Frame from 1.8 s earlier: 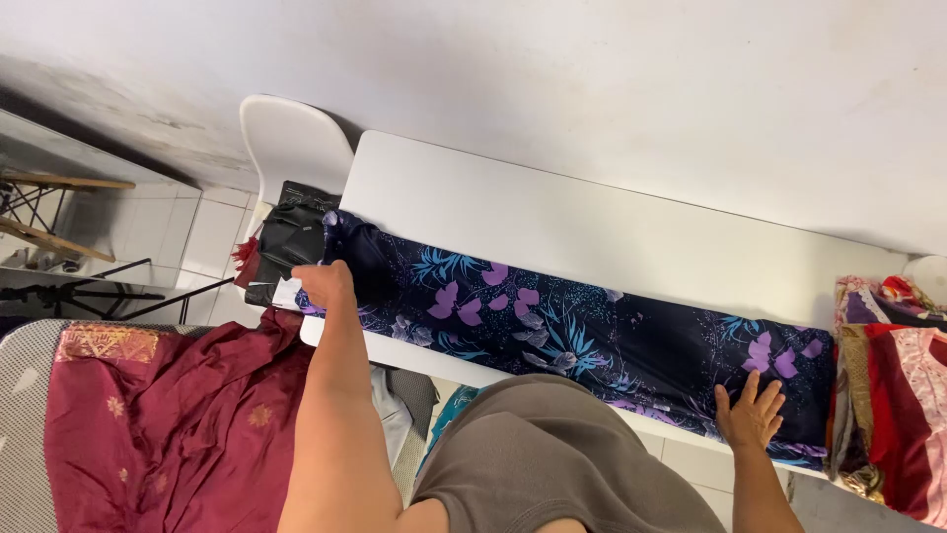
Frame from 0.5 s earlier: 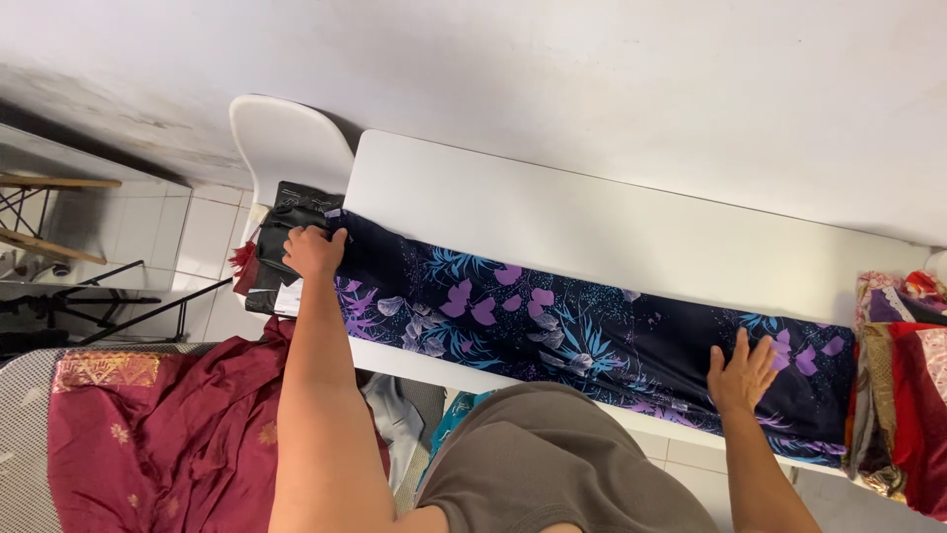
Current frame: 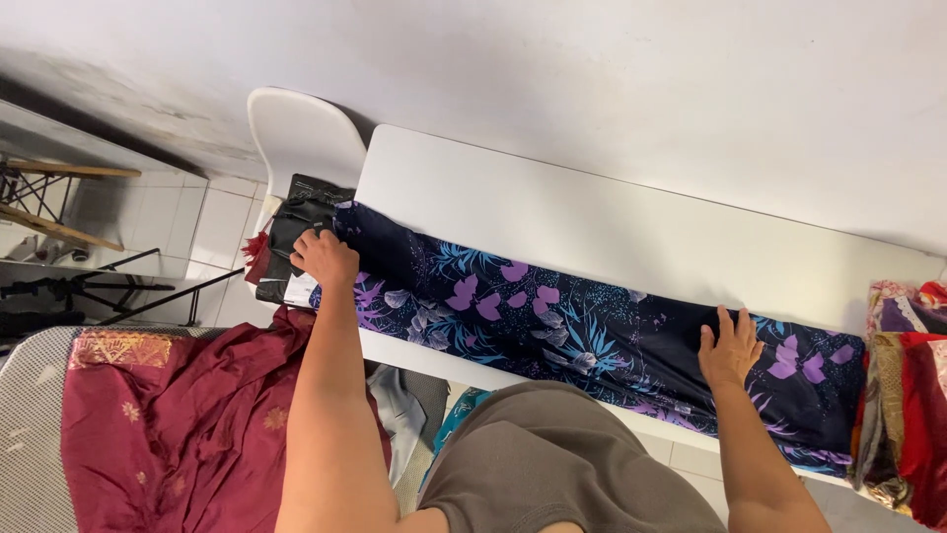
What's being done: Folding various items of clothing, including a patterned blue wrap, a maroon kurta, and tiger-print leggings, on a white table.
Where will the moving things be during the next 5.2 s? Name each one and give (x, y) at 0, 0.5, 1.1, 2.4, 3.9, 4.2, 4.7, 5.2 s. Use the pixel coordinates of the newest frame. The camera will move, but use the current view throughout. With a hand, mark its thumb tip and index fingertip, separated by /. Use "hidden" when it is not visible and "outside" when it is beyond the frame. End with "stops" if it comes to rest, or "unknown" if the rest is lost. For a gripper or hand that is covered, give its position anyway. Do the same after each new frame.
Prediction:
navy floral garment: (589, 329) (588, 332) (574, 336) (496, 313) (489, 301) (560, 315) stops
left hand: (345, 243)/(331, 239) (337, 270)/(314, 264) (408, 262)/(370, 236) (462, 298)/(455, 285) (429, 309)/(409, 289) (496, 309)/(489, 292) (507, 316)/(501, 267) (526, 321)/(537, 298)
right hand: (702, 326)/(720, 303) (703, 329)/(724, 307) (783, 437)/(825, 486) (608, 347)/(622, 317) (616, 321)/(619, 314) (692, 341)/(703, 340) (567, 364)/(573, 322) (627, 357)/(625, 346)

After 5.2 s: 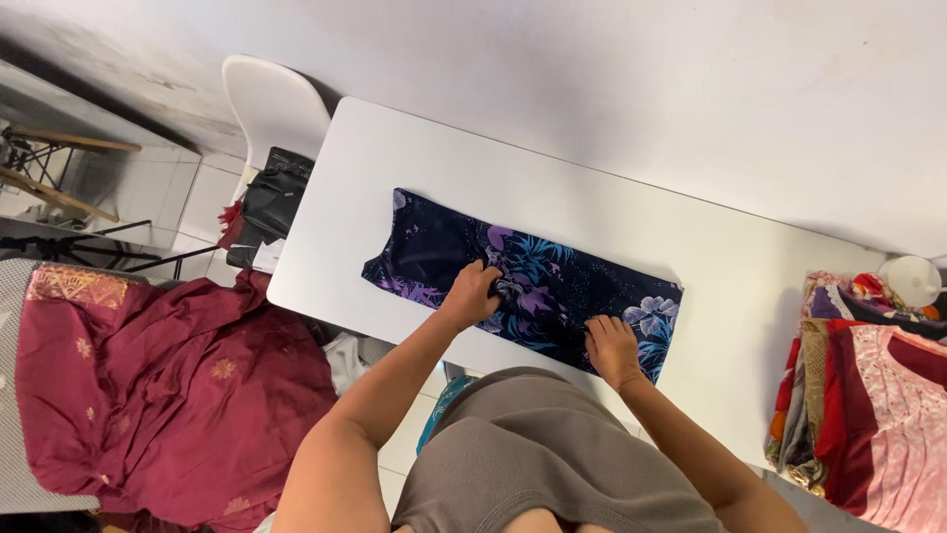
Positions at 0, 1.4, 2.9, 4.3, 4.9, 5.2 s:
navy floral garment: (525, 289) (529, 292) (480, 280) (410, 266) (389, 275) (448, 283)
left hand: (489, 294)/(501, 272) (430, 303)/(442, 295) (534, 297)/(519, 261) (395, 299)/(413, 302) (325, 292)/(379, 278) (376, 264)/(408, 266)
right hand: (588, 333)/(586, 322) (646, 380)/(643, 365) (603, 344)/(603, 325) (456, 299)/(412, 300) (438, 240)/(430, 240) (507, 261)/(499, 269)

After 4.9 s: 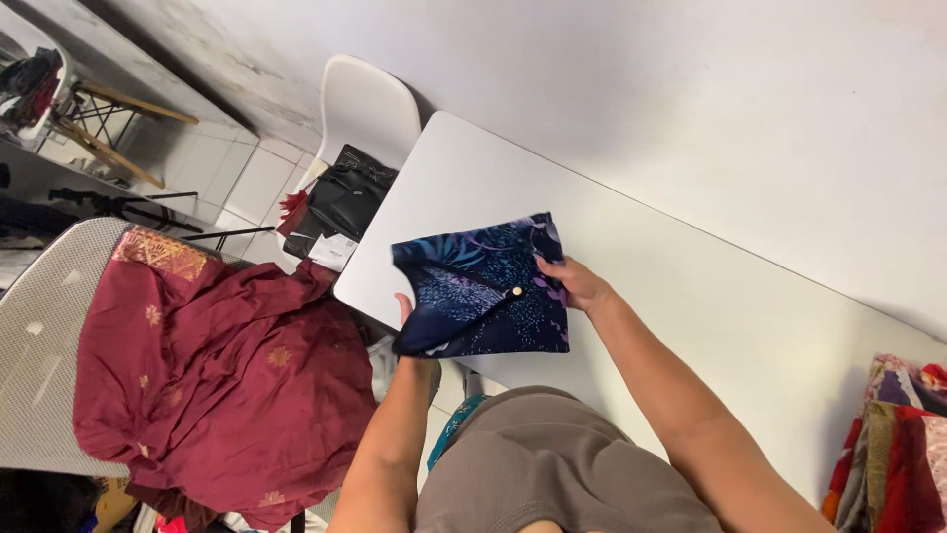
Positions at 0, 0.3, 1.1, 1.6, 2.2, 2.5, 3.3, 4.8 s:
navy floral garment: (482, 287) (525, 304) (716, 409) outside outside outside outside outside
left hand: (399, 288)/(451, 284) (459, 270)/(484, 277) (732, 375)/(755, 363) outside outside outside (858, 401)/(892, 358) (204, 426)/(134, 430)
right hand: (535, 261)/(522, 258) (586, 291)/(574, 296) (856, 498)/(814, 471) outside outside outside outside (217, 418)/(181, 379)

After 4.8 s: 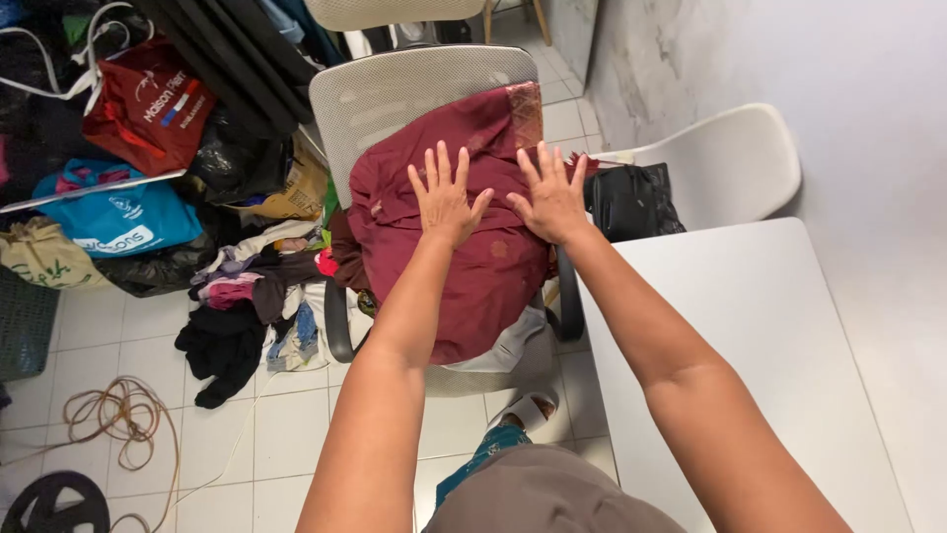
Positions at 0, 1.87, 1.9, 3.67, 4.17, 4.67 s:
maroon kurta with gold trim: (451, 244) outside outside outside outside outside
left hand: (492, 191)/(464, 147) (762, 113)/(749, 104) (803, 132)/(793, 118) outside outside outside
right hand: (508, 195)/(522, 148) outside outside unknown

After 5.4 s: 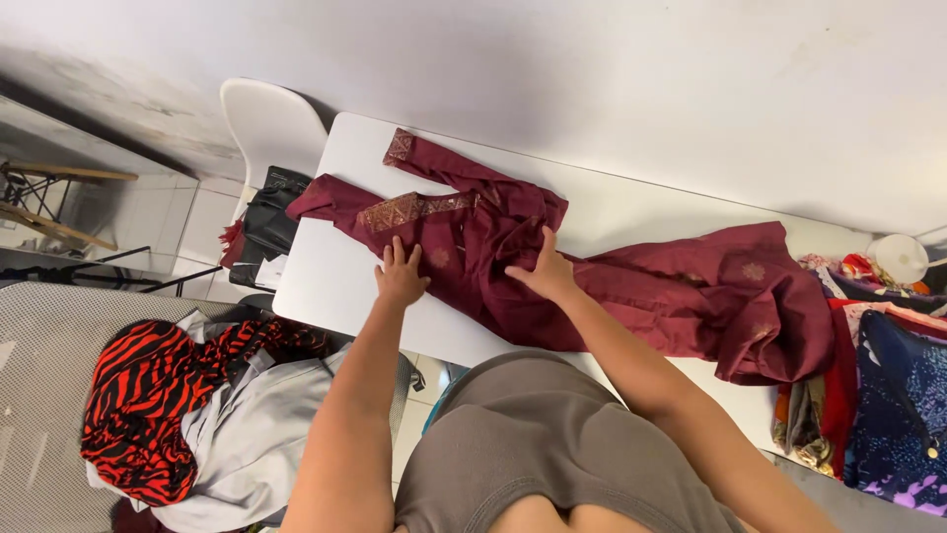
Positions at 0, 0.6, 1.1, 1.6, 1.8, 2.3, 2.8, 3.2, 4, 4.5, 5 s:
left hand: (428, 280)/(417, 241) (450, 290)/(442, 285) (476, 270)/(462, 268) (451, 293)/(438, 285) (452, 292)/(447, 288) (468, 266)/(468, 260) (469, 263)/(468, 264) (467, 266)/(471, 263) (472, 272)/(467, 269) stops
right hand: (514, 264)/(548, 229) (638, 326)/(645, 304) (511, 255)/(507, 252) (499, 266)/(501, 259) (499, 263)/(503, 259) (485, 254)/(486, 251) (477, 263)/(478, 259) (474, 262)/(474, 257) (474, 268)/(474, 266) stops

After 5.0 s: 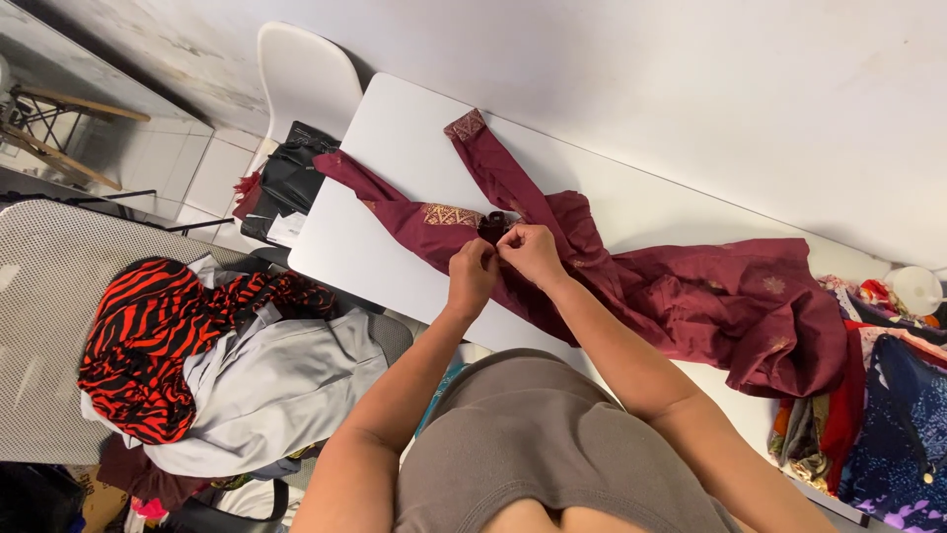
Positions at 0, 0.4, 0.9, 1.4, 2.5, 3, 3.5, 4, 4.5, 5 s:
left hand: (495, 255)/(491, 251) (491, 259)/(489, 255) (490, 263)/(486, 259) (491, 251)/(491, 245) (501, 246)/(502, 243) stops
right hand: (499, 247)/(501, 248) (497, 253)/(499, 253) (495, 252)/(503, 243) (497, 257)/(495, 247) (518, 239)/(517, 235) (512, 245)/(510, 241) stops

